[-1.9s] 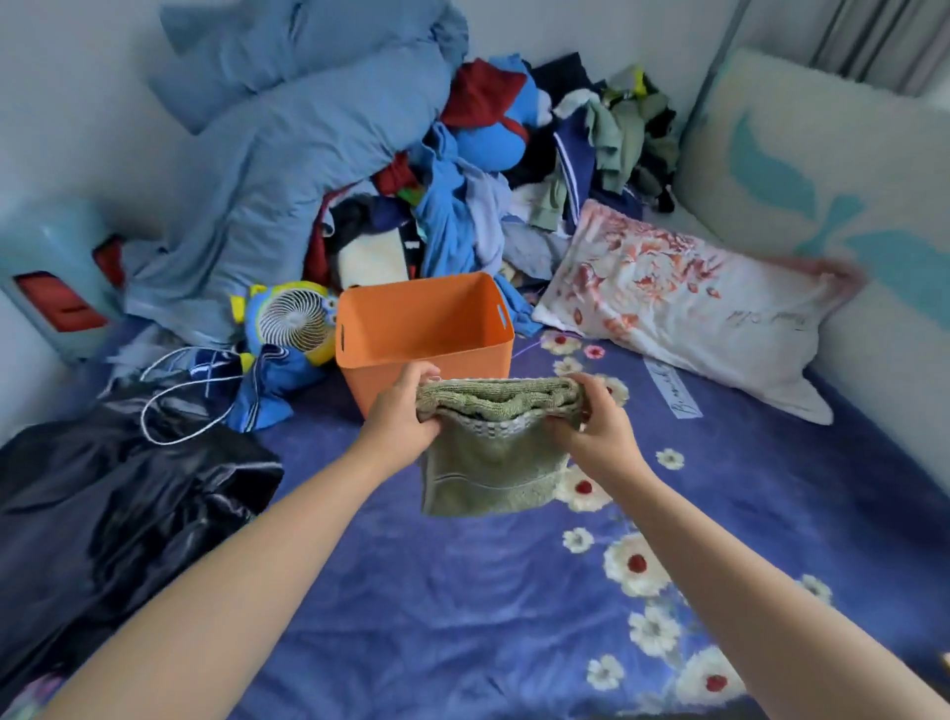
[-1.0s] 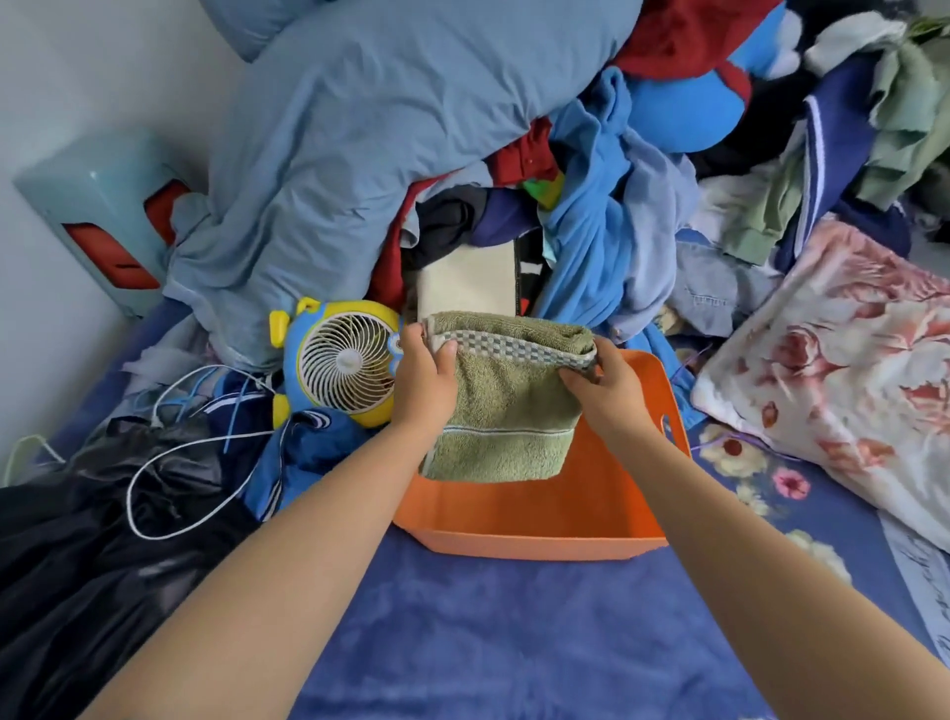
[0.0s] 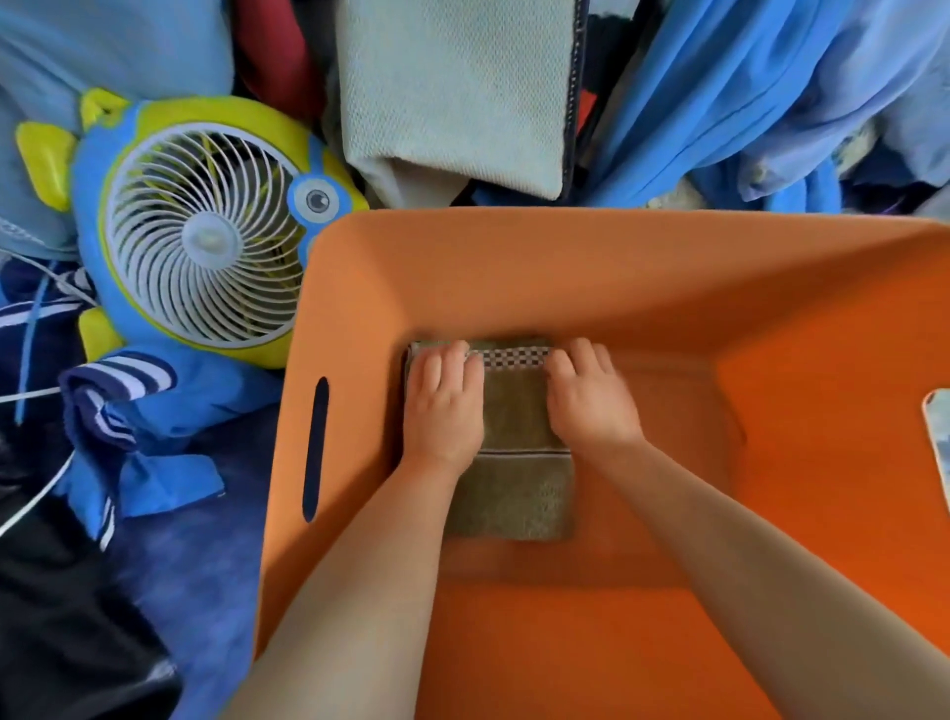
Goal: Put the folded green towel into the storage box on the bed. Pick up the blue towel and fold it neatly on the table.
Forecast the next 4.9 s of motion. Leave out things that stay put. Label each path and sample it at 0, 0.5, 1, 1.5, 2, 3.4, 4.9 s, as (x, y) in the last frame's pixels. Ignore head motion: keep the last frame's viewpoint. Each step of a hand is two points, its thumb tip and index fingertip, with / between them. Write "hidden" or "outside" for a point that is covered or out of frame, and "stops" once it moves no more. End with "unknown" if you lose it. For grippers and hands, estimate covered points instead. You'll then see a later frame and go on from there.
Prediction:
left hand: (461, 389)/(467, 367) (452, 390)/(464, 343) unknown
right hand: (559, 387)/(554, 370) (559, 399)/(535, 362) unknown

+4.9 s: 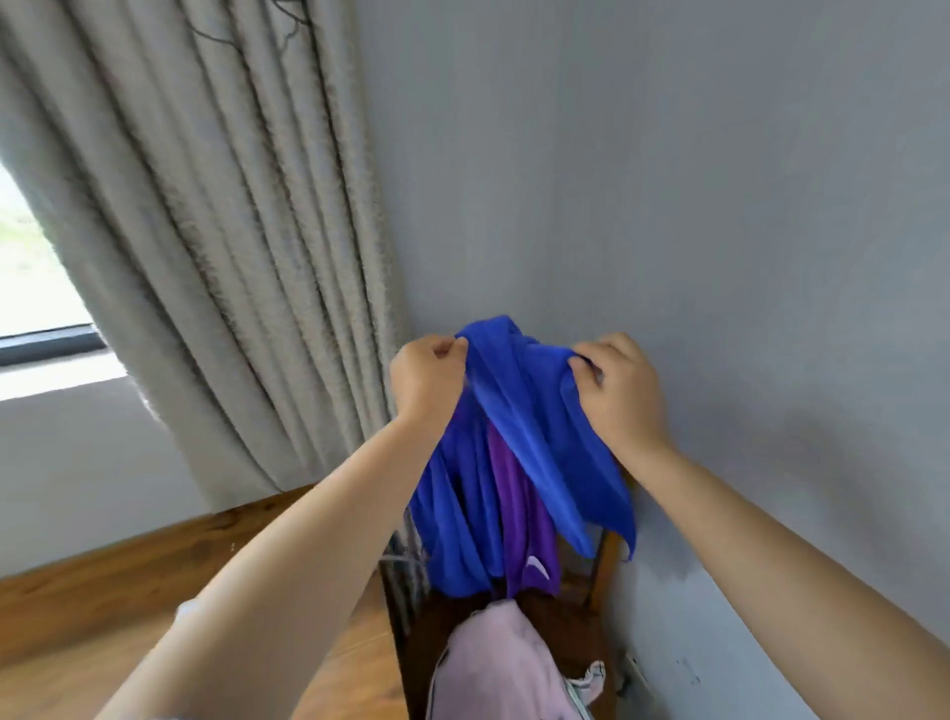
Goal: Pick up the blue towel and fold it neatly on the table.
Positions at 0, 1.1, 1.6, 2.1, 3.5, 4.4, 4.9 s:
blue towel: (546, 423) outside outside outside outside outside outside
left hand: (454, 337)/(466, 363) outside outside outside outside outside outside
right hand: (581, 359)/(573, 355) outside outside outside outside (107, 702)/(114, 706) (80, 716)/outside

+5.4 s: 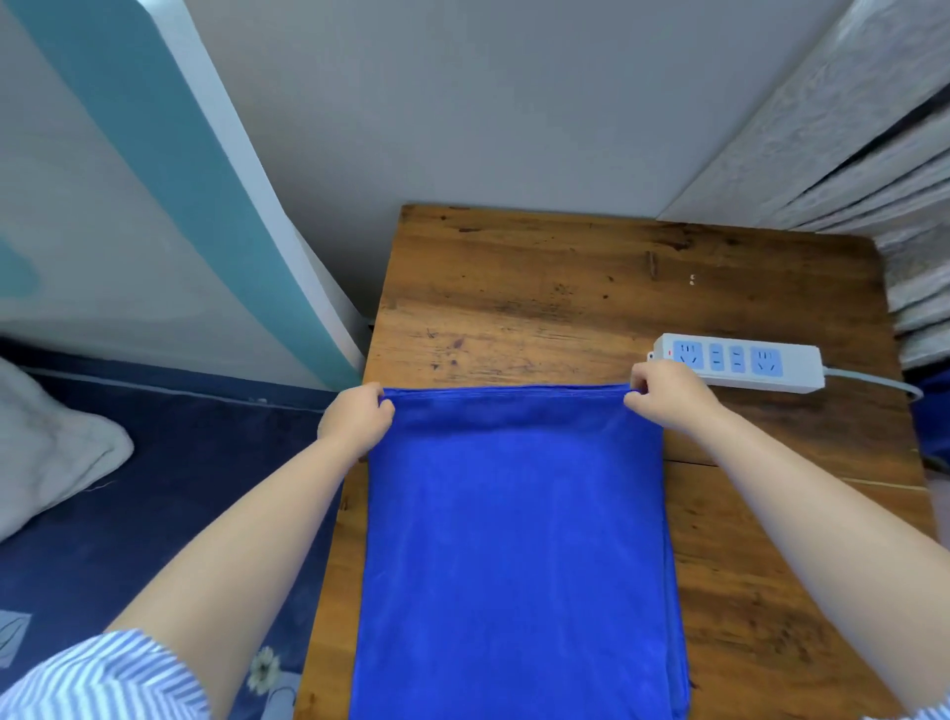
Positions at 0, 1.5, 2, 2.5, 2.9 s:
blue towel: (520, 557) (515, 603) (555, 434) (564, 519) (538, 336)
left hand: (379, 399)/(379, 412) (312, 399)/(343, 401) (175, 342)/(243, 309) (192, 254)/(252, 225) (139, 214)/(188, 189)
right hand: (630, 393)/(637, 402) (746, 428)/(739, 417) outside outside outside/(942, 215)

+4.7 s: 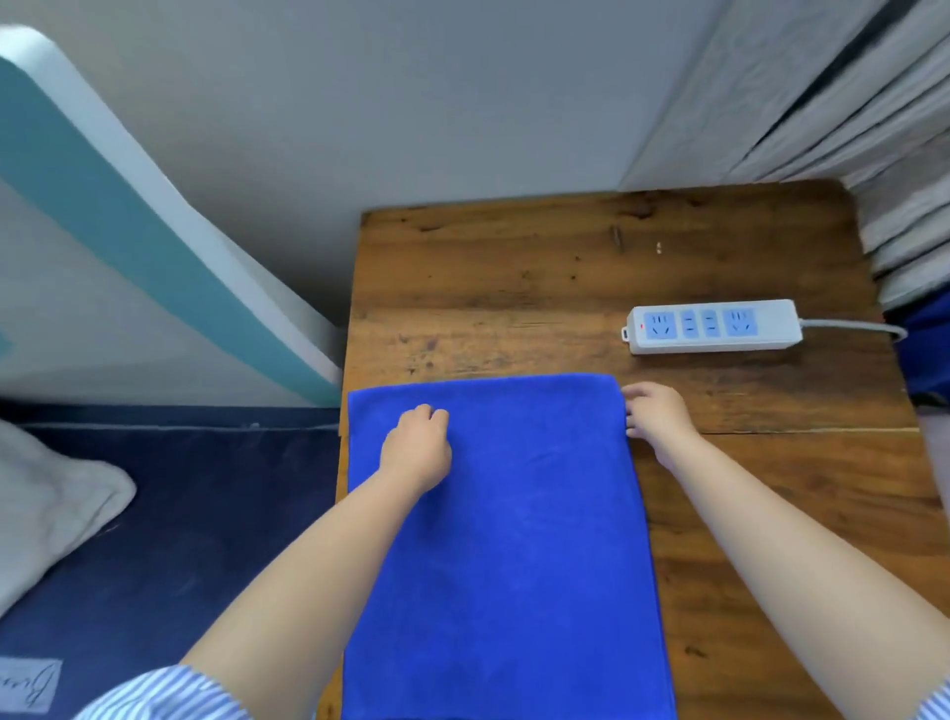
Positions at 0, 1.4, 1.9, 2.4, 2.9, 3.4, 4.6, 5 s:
blue towel: (502, 542) (501, 527) (497, 525) (497, 525) (499, 537) (492, 616) (499, 622) (500, 630)
left hand: (434, 434)/(435, 426) (420, 413)/(427, 396) (439, 404)/(441, 380) (420, 413)/(403, 376) (344, 401)/(348, 399) (305, 548)/(312, 536) outside (373, 694)/(393, 663)
right hand: (635, 405)/(616, 393) (617, 379)/(608, 378) (596, 397)/(580, 363) (583, 399)/(586, 359) (625, 378)/(616, 376) (698, 540)/(679, 526) outside (596, 684)/(576, 638)

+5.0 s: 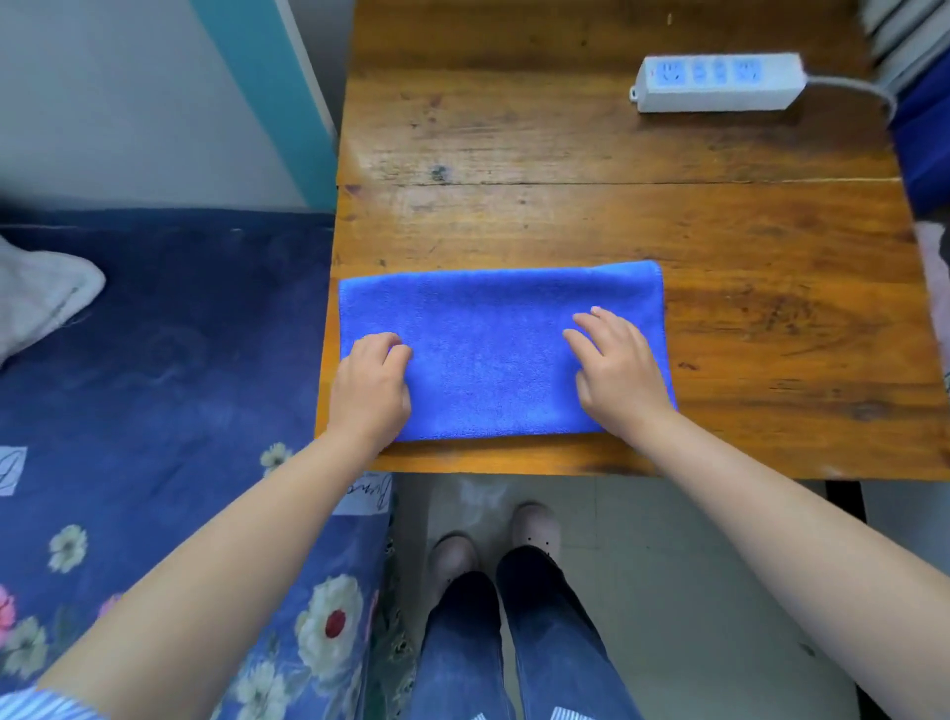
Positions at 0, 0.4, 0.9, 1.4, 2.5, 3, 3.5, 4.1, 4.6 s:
blue towel: (502, 352) (502, 352) (502, 352) (508, 349) (610, 297) (543, 348) (533, 352) (526, 362) (526, 362)
left hand: (378, 385)/(397, 369) (455, 316)/(448, 273) (391, 297)/(363, 259) (515, 360)/(504, 312) (606, 164)/(662, 136) (469, 292)/(489, 283) (403, 323)/(430, 325) (501, 362)/(468, 317) (499, 371)/(463, 322)
right hand: (600, 363)/(579, 341) (504, 318)/(499, 273) (654, 290)/(679, 254) (635, 408)/(662, 414) (772, 250)/(770, 239) (595, 419)/(585, 393) (546, 457)/(535, 460) (533, 296)/(514, 261) (597, 268)/(597, 230)

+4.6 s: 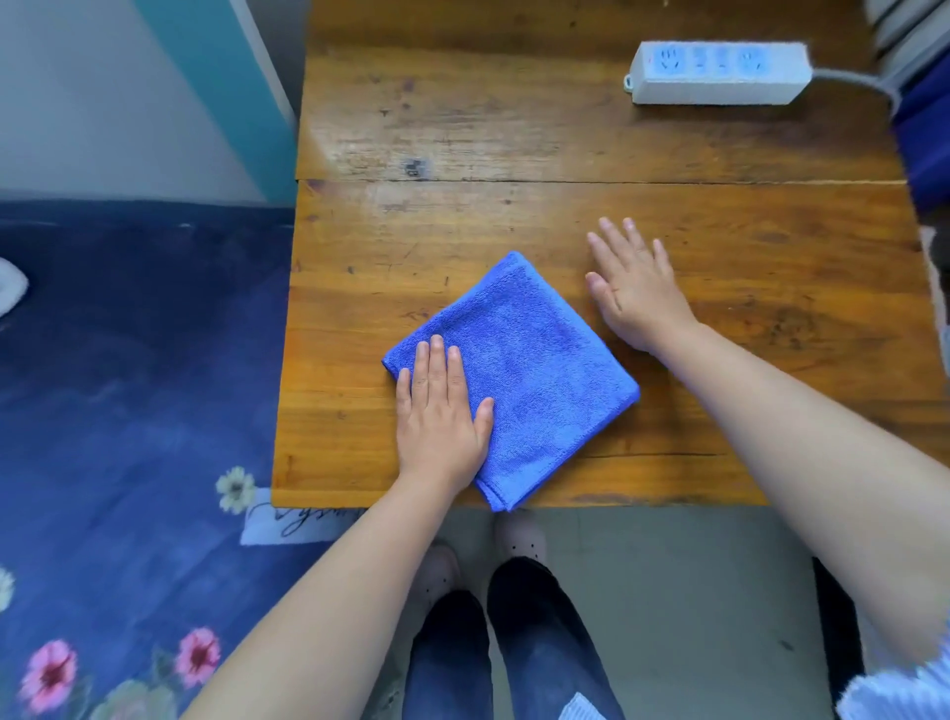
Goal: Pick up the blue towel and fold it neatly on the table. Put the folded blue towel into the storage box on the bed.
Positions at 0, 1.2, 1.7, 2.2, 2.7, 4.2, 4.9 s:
blue towel: (515, 379) (517, 377) (481, 511) outside hidden outside outside
left hand: (483, 392)/(442, 338) (552, 535)/(537, 477) (453, 694)/(440, 640) outside unknown
right hand: (590, 277)/(590, 234) (652, 430)/(622, 427) (640, 522)/(584, 511) outside unknown

